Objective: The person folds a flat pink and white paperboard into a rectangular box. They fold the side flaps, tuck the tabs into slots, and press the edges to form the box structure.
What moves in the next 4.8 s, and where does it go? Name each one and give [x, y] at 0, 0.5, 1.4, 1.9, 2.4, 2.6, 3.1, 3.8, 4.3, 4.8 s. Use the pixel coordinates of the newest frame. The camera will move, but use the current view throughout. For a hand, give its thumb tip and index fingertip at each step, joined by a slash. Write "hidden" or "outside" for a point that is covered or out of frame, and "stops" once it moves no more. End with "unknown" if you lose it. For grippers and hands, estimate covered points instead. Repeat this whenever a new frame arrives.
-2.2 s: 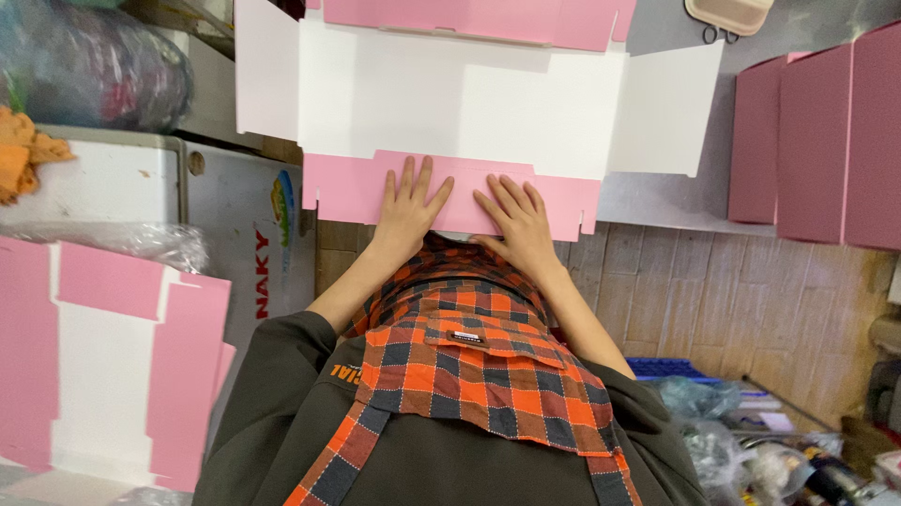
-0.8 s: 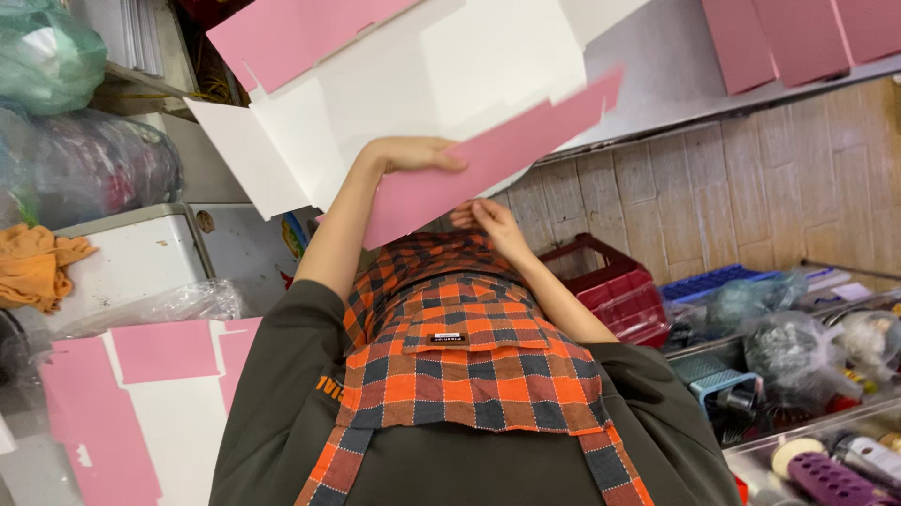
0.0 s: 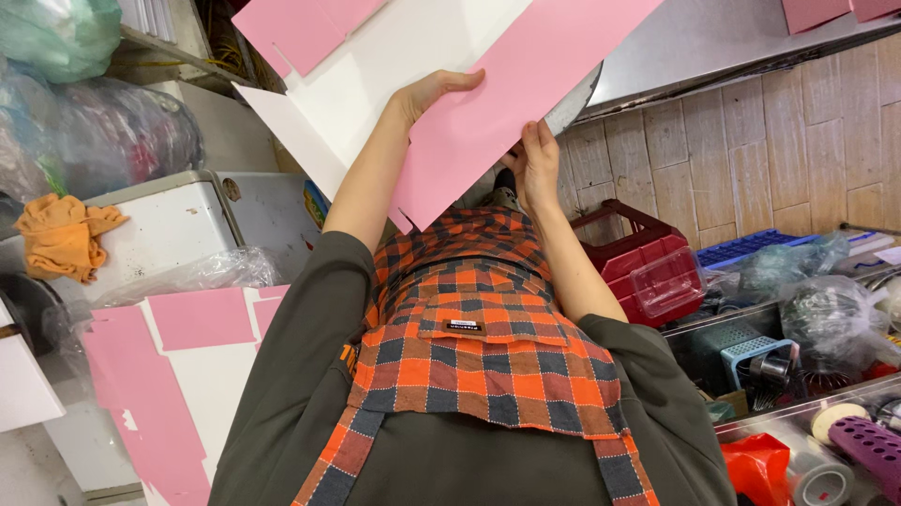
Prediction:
pink and white paperboard box blank: [443, 49] [445, 52] [452, 62] [448, 50] [459, 50] [458, 52] [458, 55] [459, 62] [468, 56] [494, 32]
left hand: [491, 65]/[502, 93] [505, 71]/[514, 97] [552, 64]/[562, 84] [530, 38]/[558, 67] [530, 31]/[565, 68] [544, 61]/[563, 90] [543, 131]/[562, 80] [498, 186]/[526, 142] [489, 177]/[460, 119] [440, 160]/[418, 119]
right hand: [532, 120]/[517, 104] [543, 118]/[523, 117] [591, 121]/[557, 97] [570, 101]/[544, 97] [581, 96]/[549, 92] [580, 97]/[548, 91] [572, 104]/[548, 98] [580, 95]/[564, 87] [594, 100]/[589, 91] [625, 130]/[672, 111]

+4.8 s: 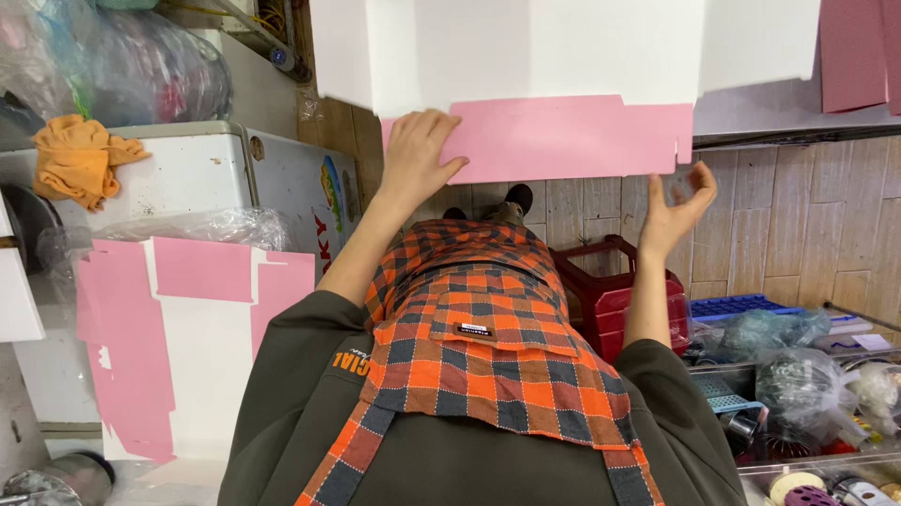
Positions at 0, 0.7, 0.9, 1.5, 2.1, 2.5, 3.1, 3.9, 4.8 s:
pink and white paperboard box blank: [542, 49] [539, 57] [548, 54] [521, 105] [511, 88] [515, 93] [517, 55] [515, 59] [523, 42]
left hand: [464, 162]/[450, 117] [412, 54]/[391, 29] [408, 66]/[402, 83] [496, 217]/[489, 175] [462, 213]/[458, 217] [440, 225]/[437, 219] [423, 183]/[436, 128] [440, 66]/[410, 69] [533, 100]/[535, 49]
right hand: [646, 170]/[693, 161] [664, 152]/[650, 111] [665, 152]/[648, 115] [662, 156]/[637, 137] [656, 177]/[644, 123] [598, 199]/[585, 165] [630, 153]/[634, 149] [624, 90]/[674, 71] [545, 83]/[554, 39]

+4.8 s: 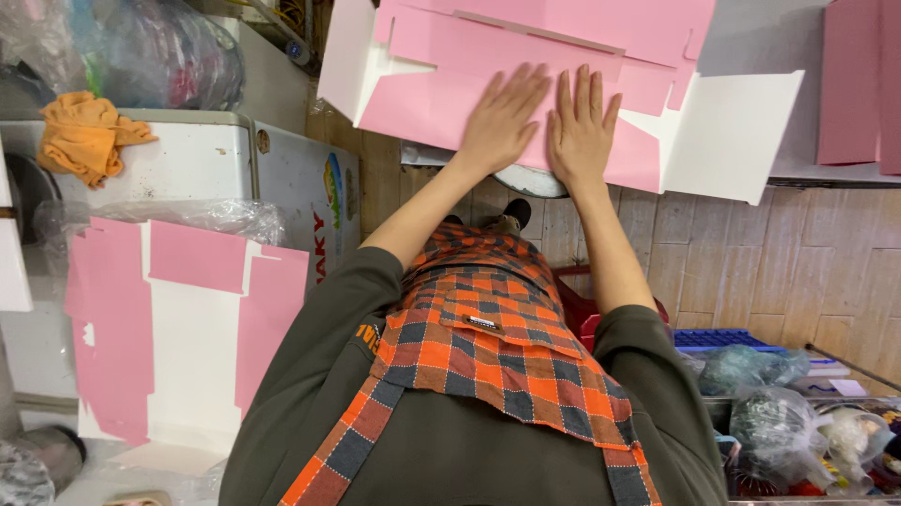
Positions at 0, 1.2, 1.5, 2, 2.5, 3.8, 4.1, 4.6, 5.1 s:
pink and white paperboard box blank: [535, 63] [534, 75] [529, 75] [528, 82] [525, 83] [532, 85] [528, 89] [533, 92] [539, 93]
left hand: [539, 120]/[546, 71] [549, 143]/[547, 75] [567, 151]/[586, 84] [600, 148]/[612, 88] [606, 144]/[611, 110] [573, 144]/[587, 124] [559, 147]/[570, 133] [547, 145]/[559, 126] [504, 153]/[506, 144]
right hand: [552, 105]/[565, 64] [553, 133]/[569, 84] [642, 94]/[660, 94] [619, 125]/[640, 114] [617, 139]/[645, 135] [605, 146]/[607, 139] [602, 150]/[608, 146] [601, 154]/[603, 141] [581, 159]/[574, 141]

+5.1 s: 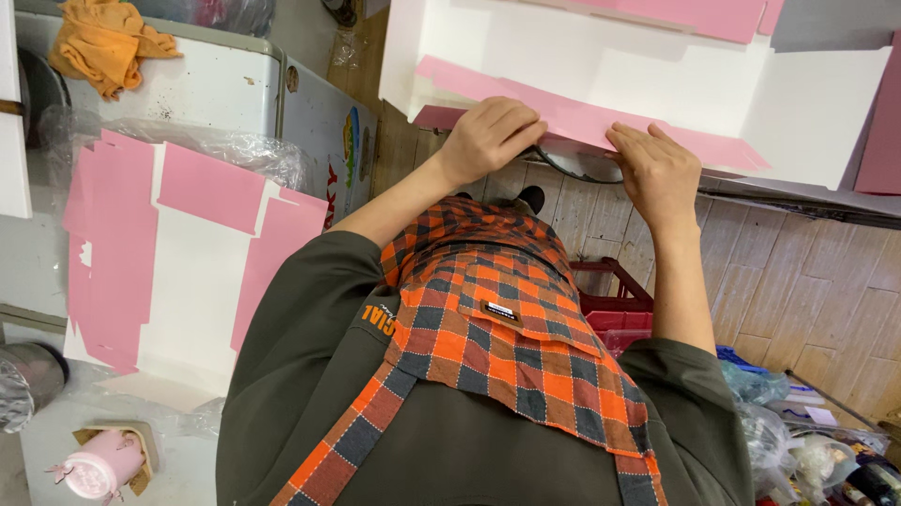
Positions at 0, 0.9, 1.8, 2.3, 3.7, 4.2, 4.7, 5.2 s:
pink and white paperboard box blank: [584, 73] [580, 90] [572, 91] [588, 79] [597, 77] [585, 100] [616, 112] [605, 99]
left hand: [538, 131]/[543, 122] [493, 184]/[501, 179] [538, 151]/[534, 130] [540, 92]/[551, 84] [531, 196]/[542, 137] [489, 139]/[488, 75] [469, 121]/[503, 84] [489, 167]/[522, 105]
right hand: [613, 150]/[610, 130] [566, 189]/[562, 176] [579, 167]/[595, 144] [605, 120]/[613, 122] [575, 171]/[596, 148] [627, 135]/[641, 141] [628, 121]/[646, 82] [589, 216]/[628, 147]

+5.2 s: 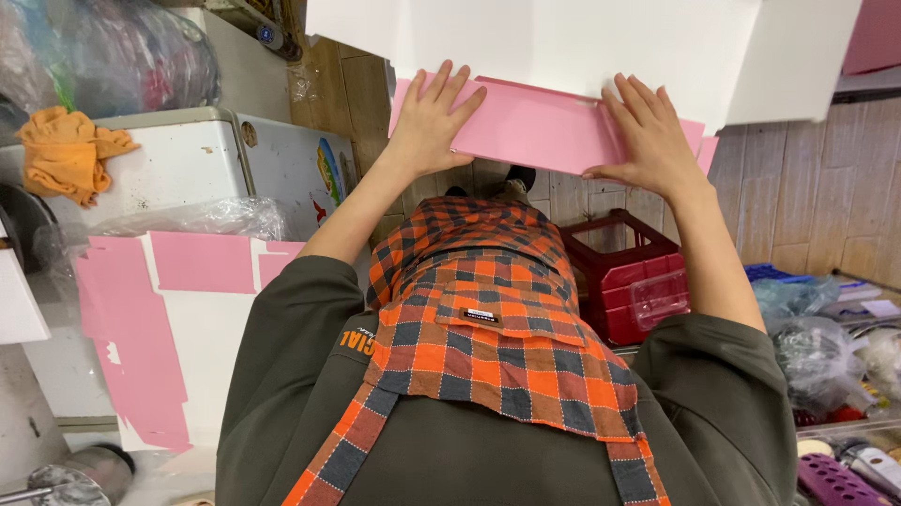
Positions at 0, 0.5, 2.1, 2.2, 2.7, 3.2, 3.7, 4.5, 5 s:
pink and white paperboard box blank: [563, 56] [564, 43] [551, 64] [551, 62] [559, 61] [540, 52] [541, 62] [570, 75] [556, 46]
left hand: [469, 159]/[483, 88] [498, 106]/[493, 90] outside outside outside [498, 96]/outside [362, 56]/outside [459, 189]/[482, 114] [479, 172]/[484, 138]
right hand: [581, 178]/[601, 97] [616, 110]/[614, 106] [632, 46]/outside [623, 41]/outside [659, 52]/outside [567, 134]/[620, 69] [671, 108]/[692, 49] [646, 183]/[653, 105] [645, 156]/[638, 129]

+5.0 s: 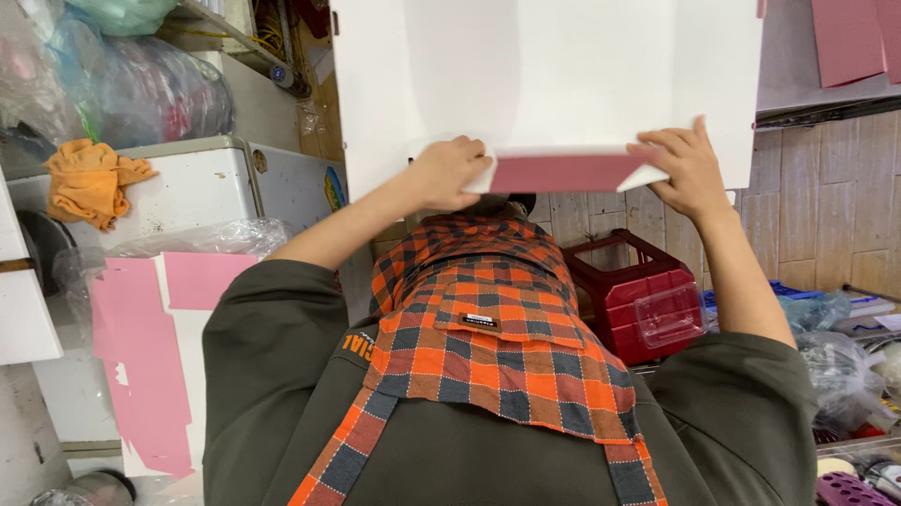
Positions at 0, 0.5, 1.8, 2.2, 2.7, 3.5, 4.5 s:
pink and white paperboard box blank: [549, 73] [543, 67] [539, 62] [544, 55] [543, 63] [543, 79] [546, 72]
left hand: [480, 192]/[484, 160] [512, 82]/[495, 12] [426, 126]/[447, 104] [503, 124]/[513, 62] [523, 117]/[534, 78] [509, 127]/[509, 129] [487, 124]/[495, 121]
right hand: [641, 173]/[632, 148] [589, 99]/[595, 66] [593, 146]/[576, 115] [567, 128]/[578, 69] [559, 109]/[566, 91] [557, 130]/[565, 128] [545, 135]/[549, 130]

